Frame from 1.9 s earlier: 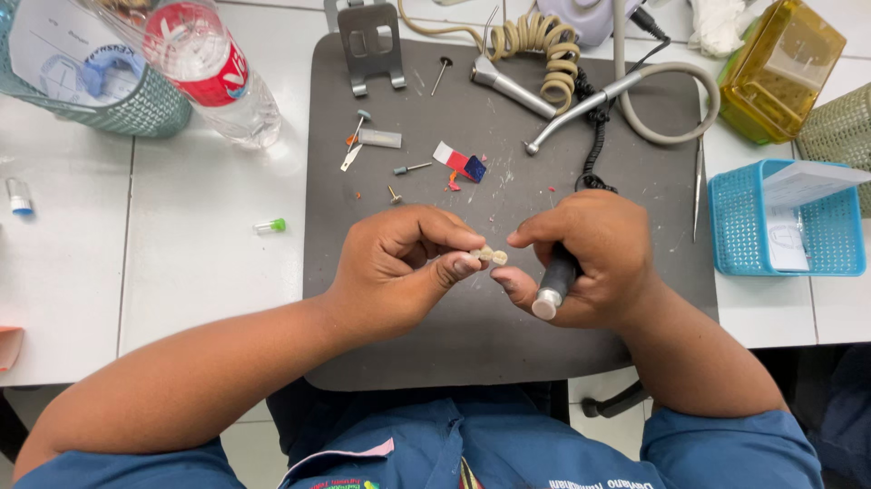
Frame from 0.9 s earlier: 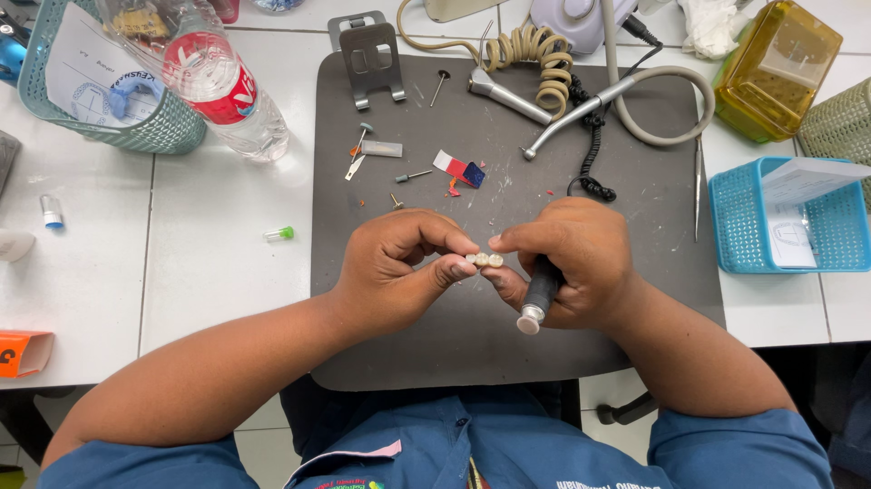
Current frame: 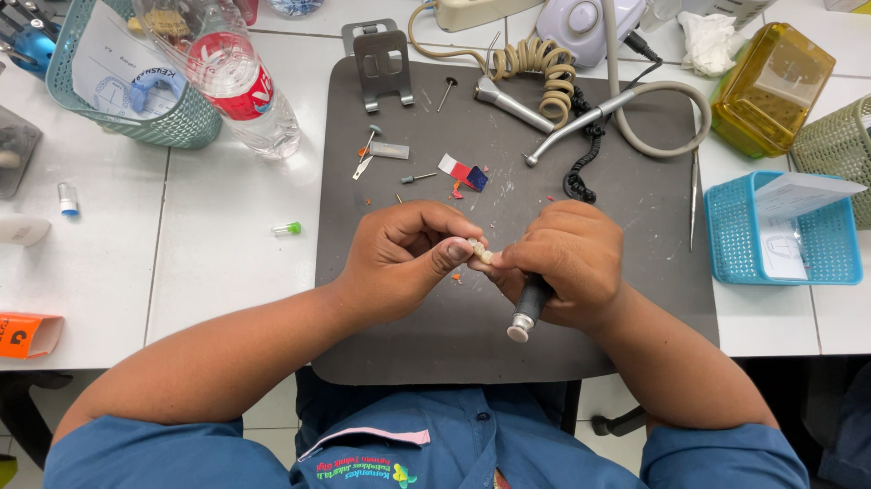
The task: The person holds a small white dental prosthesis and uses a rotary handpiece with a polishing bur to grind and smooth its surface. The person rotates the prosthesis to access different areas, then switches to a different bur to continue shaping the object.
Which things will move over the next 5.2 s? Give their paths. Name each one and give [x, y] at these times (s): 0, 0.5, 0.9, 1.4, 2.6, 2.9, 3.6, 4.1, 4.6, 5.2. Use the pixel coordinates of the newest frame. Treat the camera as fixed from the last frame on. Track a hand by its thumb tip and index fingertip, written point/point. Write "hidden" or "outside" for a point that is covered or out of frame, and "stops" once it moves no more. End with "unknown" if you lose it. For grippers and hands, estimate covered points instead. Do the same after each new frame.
black rotary handpiece with polishing disc: [535, 292] [536, 279] [531, 277] [540, 261] [525, 239] [526, 241] [527, 242] [520, 242] stops
left hand: [463, 250]/[473, 240] [467, 246]/[482, 230] [472, 249]/[475, 232] [469, 246]/[478, 219] [475, 264]/[473, 265] [477, 265]/[469, 264] [472, 263]/[488, 245] [476, 265]/[480, 255] [474, 269]/[474, 264] [472, 272]/[474, 268]
right hand: [471, 265]/[501, 254] [475, 259]/[499, 248] [472, 255]/[496, 245] [474, 271]/[492, 222] [476, 283]/[524, 240] [477, 280]/[522, 244] [480, 281]/[522, 242] [475, 278]/[524, 245] [475, 282]/[523, 244] [472, 286]/[523, 249]

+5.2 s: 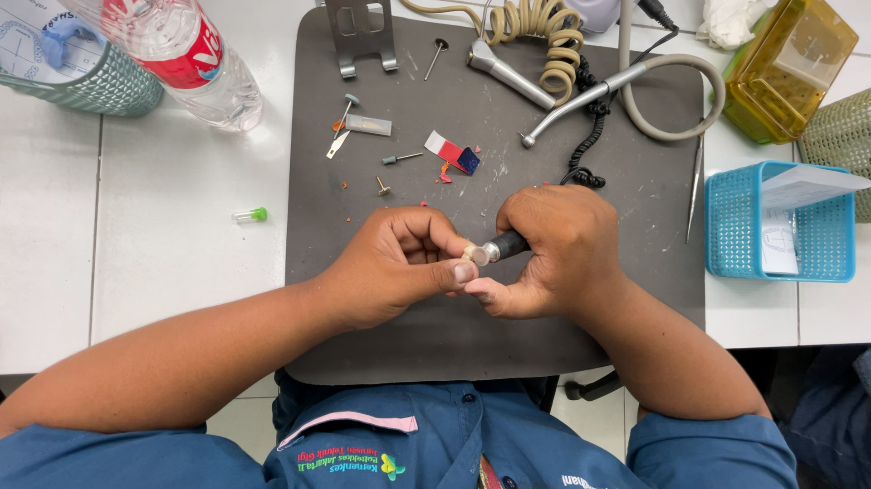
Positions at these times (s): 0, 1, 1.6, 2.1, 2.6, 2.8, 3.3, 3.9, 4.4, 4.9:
small white dental bridge: [470, 253] [465, 254] [472, 262] [473, 265] stops
left hand: [461, 266]/[462, 260] [457, 264]/[458, 261] [465, 278]/[463, 271] [470, 281]/[464, 276] [469, 287]/[466, 279] stops
right hand: [460, 285]/[518, 242] [457, 286]/[523, 247] [462, 294]/[522, 245] [462, 297]/[522, 248] [461, 297]/[522, 245] [459, 297]/[522, 248] stops

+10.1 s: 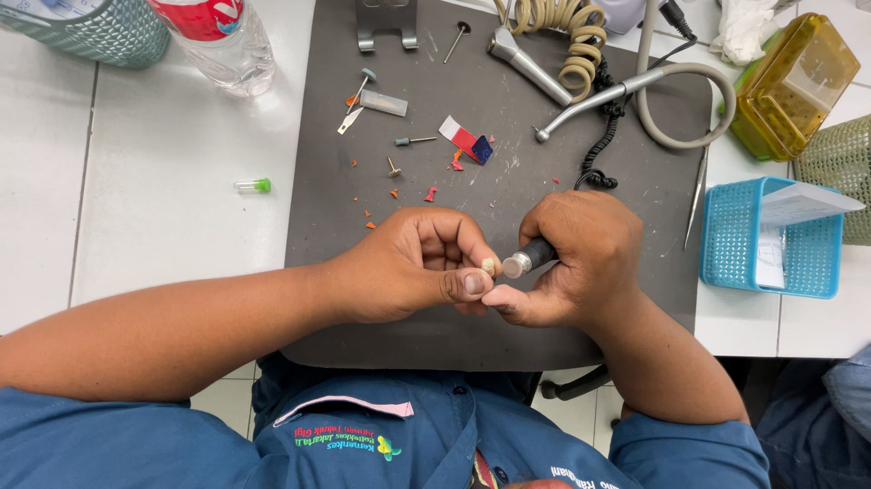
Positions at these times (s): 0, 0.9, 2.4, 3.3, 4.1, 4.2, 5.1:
small white dental bridge: [487, 266] [481, 277] [477, 277] [474, 281] stops
black rotary handpiece with polishing disc: [540, 251] [526, 264] [517, 268] [514, 272] stops
left hand: [478, 279]/[483, 274] [485, 289]/[468, 276] [474, 289]/[457, 273] [476, 290]/[453, 276] stops
right hand: [474, 293]/[540, 250] [471, 304]/[530, 259] [464, 302]/[525, 264] [463, 307]/[524, 266] stops

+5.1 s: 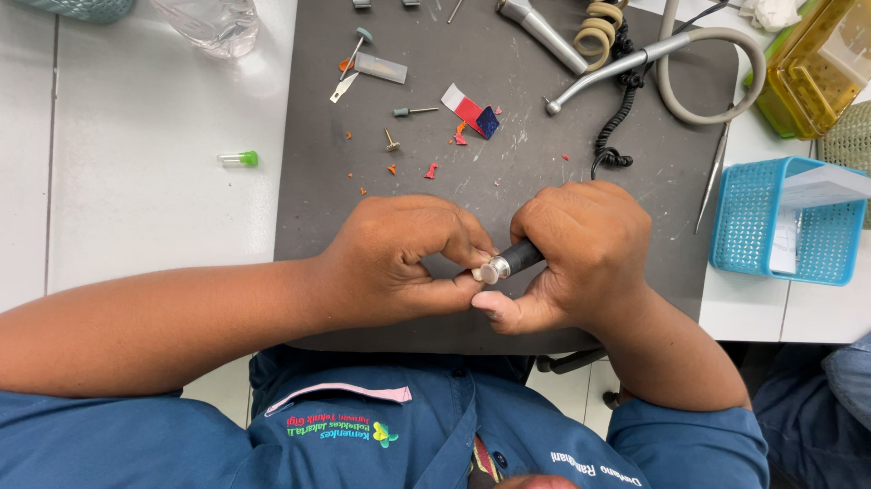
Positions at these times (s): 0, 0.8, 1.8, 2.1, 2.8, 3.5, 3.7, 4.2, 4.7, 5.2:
small white dental bridge: [480, 272] [485, 268] [485, 248] [485, 250] [489, 262] [495, 260] [491, 256] [477, 239] [482, 260] [480, 262]
black rotary handpiece with polishing disc: [523, 255] [538, 252] [555, 289] [553, 292] [550, 304] [554, 304] [564, 264] [565, 198] [539, 241] [530, 248]
left hand: [483, 281]/[460, 266] [482, 278]/[459, 263] [480, 271]/[468, 256] [480, 274]/[469, 256] [483, 284]/[475, 260] [477, 278]/[467, 251] [475, 274]/[462, 250] [468, 254]/[444, 237] [476, 273]/[453, 261] [475, 272]/[455, 264]
right hand: [466, 297]/[534, 249] [475, 291]/[544, 244] [503, 266]/[516, 237] [501, 266]/[514, 240] [497, 269]/[511, 250] [502, 266]/[520, 248] [526, 275]/[554, 227] [520, 218]/[562, 173] [468, 280]/[551, 236] [464, 277]/[552, 239]

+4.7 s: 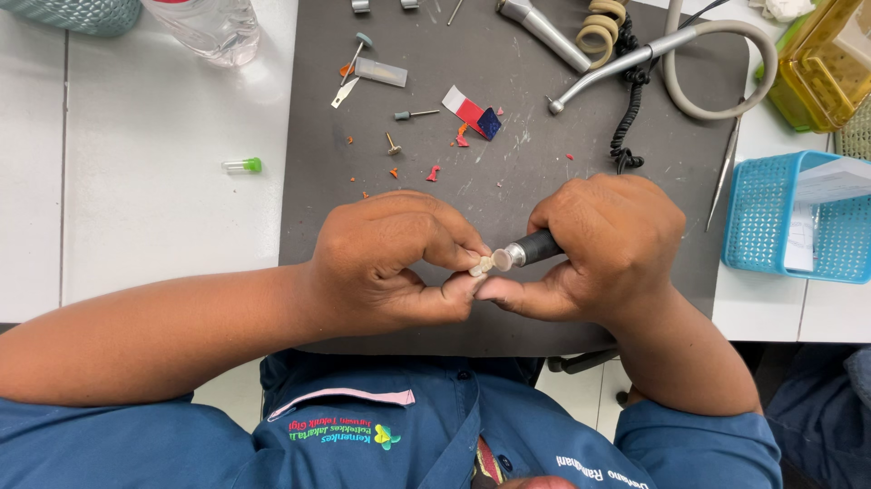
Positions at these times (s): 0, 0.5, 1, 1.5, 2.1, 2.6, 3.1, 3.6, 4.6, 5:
right hand: [470, 284]/[554, 239] [466, 282]/[555, 242] [466, 278]/[554, 242] [465, 276]/[552, 241] [468, 274]/[557, 241] [465, 273]/[555, 243] [470, 271]/[566, 239] [475, 269]/[564, 239] [476, 263]/[559, 241] [479, 258]/[559, 239]

